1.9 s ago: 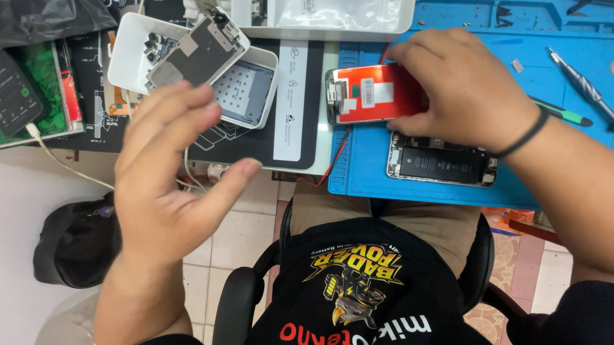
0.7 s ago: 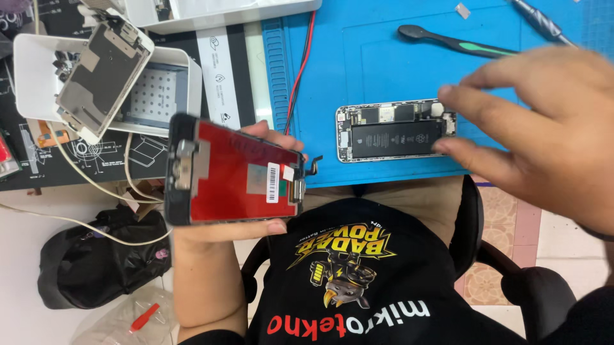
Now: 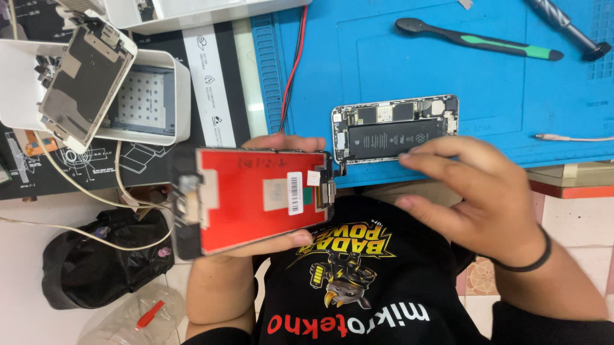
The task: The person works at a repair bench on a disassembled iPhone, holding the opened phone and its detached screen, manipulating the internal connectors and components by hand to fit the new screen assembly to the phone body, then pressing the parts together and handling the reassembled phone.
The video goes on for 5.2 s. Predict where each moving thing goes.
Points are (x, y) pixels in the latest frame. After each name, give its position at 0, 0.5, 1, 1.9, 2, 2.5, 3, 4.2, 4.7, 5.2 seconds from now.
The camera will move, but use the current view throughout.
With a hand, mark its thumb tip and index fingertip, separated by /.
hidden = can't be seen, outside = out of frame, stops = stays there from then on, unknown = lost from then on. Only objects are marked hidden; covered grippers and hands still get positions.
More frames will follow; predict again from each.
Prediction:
black replacement phone screen with red backing: (251, 200) (318, 165) (387, 160) (364, 206) (363, 211) (351, 213) (260, 178) (314, 182) (304, 169) (306, 160)
left hand: (313, 238)/(281, 143) (328, 205)/(292, 123) (359, 206)/(369, 123) (330, 233)/(354, 180) (332, 236)/(357, 185) (333, 247)/(338, 177) (310, 214)/(281, 128) (331, 196)/(326, 115) (331, 185)/(318, 106) (325, 177)/(318, 101)
right hand: (401, 201)/(409, 159) (384, 220)/(386, 162) (436, 186)/(424, 160) (409, 216)/(428, 218) (408, 223)/(429, 225) (452, 269)/(427, 233) (449, 174)/(485, 140) (336, 168)/(346, 135) (332, 163)/(343, 128) (330, 157)/(342, 120)

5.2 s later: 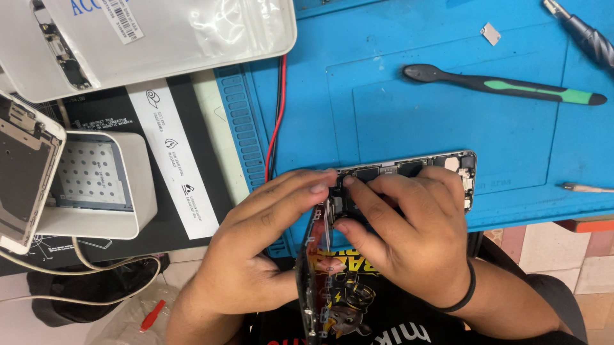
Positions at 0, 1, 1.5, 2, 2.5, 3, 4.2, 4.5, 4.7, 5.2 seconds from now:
black replacement phone screen with red backing: (315, 261) (323, 248) (318, 253) (320, 253) (326, 262) (326, 260) (332, 262) (329, 261) (323, 262) (315, 258)
left hand: (338, 270)/(326, 187) (333, 255)/(327, 179) (335, 259)/(328, 177) (335, 259)/(328, 179) (341, 266)/(332, 185) (344, 264)/(335, 182) (350, 262)/(335, 178) (349, 265)/(337, 180) (349, 266)/(337, 181) (344, 269)/(329, 185)
right hand: (339, 225)/(352, 187) (344, 210)/(350, 175) (354, 209)/(351, 172) (355, 210)/(351, 167) (363, 218)/(349, 178) (365, 214)/(352, 175) (346, 240)/(354, 196) (347, 246)/(354, 195) (344, 255)/(356, 194) (340, 253)/(353, 191)

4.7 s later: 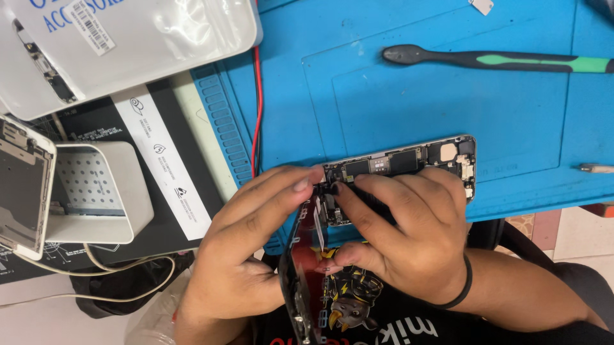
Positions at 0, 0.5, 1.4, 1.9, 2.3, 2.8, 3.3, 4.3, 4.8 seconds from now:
black replacement phone screen with red backing: (302, 264) (296, 260) (293, 258) (287, 260) (293, 263) (294, 265) (296, 266) (297, 269) (299, 271)
left hand: (335, 265)/(310, 182) (329, 268)/(305, 186) (322, 262)/(300, 186) (333, 266)/(305, 183) (336, 267)/(306, 183) (336, 270)/(306, 189) (335, 271)/(307, 191) (334, 273)/(308, 191) (332, 278)/(303, 191)
right hand: (330, 254)/(342, 191) (326, 252)/(340, 188) (328, 226)/(339, 190) (334, 222)/(339, 191) (337, 221)/(341, 195) (338, 226)/(339, 192) (342, 227)/(338, 194) (340, 225)/(342, 190) (348, 224)/(345, 199)

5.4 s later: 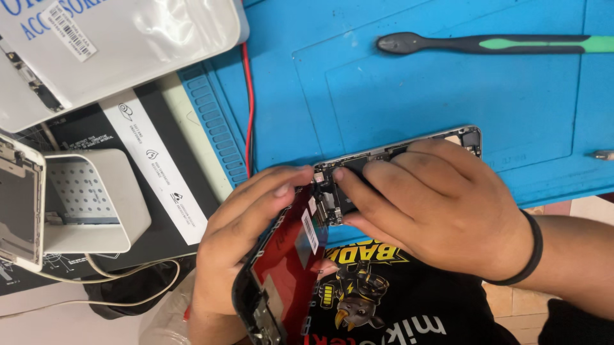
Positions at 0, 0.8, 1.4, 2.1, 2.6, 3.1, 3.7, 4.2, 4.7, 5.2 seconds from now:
black replacement phone screen with red backing: (282, 264) (285, 263) (291, 266) (298, 270) (307, 269) (308, 272) (296, 269) (294, 267) (289, 267) (277, 273)
left hand: (337, 264)/(295, 185) (337, 267)/(299, 186) (337, 270)/(299, 190) (329, 274)/(293, 192) (332, 274)/(294, 195) (331, 274)/(292, 195) (328, 278)/(290, 194) stops
right hand: (350, 217)/(346, 172) (343, 215)/(339, 170) (340, 224)/(346, 171) (348, 199)/(336, 180) (344, 197)/(337, 182) (342, 189)/(338, 176) (354, 184)/(352, 172) (343, 184)/(344, 174) (362, 187)/(360, 172) (363, 213)/(345, 193)

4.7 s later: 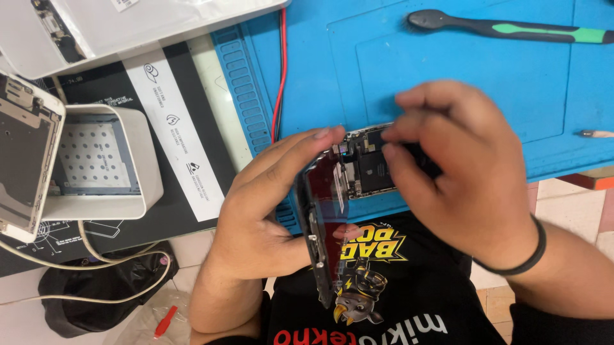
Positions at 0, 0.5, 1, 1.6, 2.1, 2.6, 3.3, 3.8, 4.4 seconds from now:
black replacement phone screen with red backing: (322, 220) (310, 226) (309, 227) (312, 222) (318, 215) stops
right hand: (390, 148)/(392, 129) (386, 177)/(374, 154) (375, 186)/(355, 157) (370, 184)/(358, 152) (367, 180)/(358, 151) (369, 170)/(359, 142) (365, 177)/(357, 150) stops

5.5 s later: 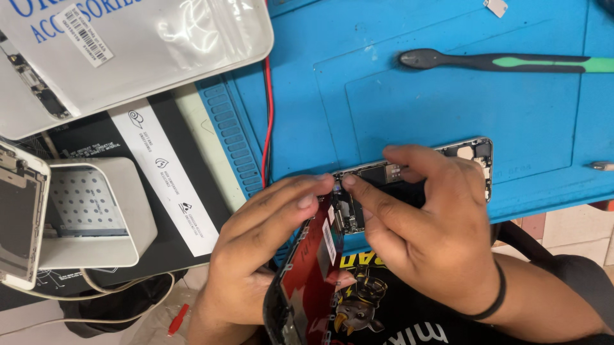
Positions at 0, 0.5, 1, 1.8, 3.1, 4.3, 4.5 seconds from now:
black replacement phone screen with red backing: (304, 270) (310, 272) (311, 274) (312, 270) (306, 278) (319, 276) (317, 275)
left hand: (348, 279)/(317, 198) (353, 282)/(321, 197) (354, 280)/(318, 195) (353, 276)/(318, 193) (335, 255)/(317, 196) (352, 283)/(328, 193) (349, 275)/(325, 195)
right hand: (365, 211)/(347, 180) (360, 223)/(355, 182) (364, 231)/(354, 186) (365, 232)/(359, 186) (354, 235)/(356, 199) (351, 227)/(353, 196) (352, 225)/(353, 196)

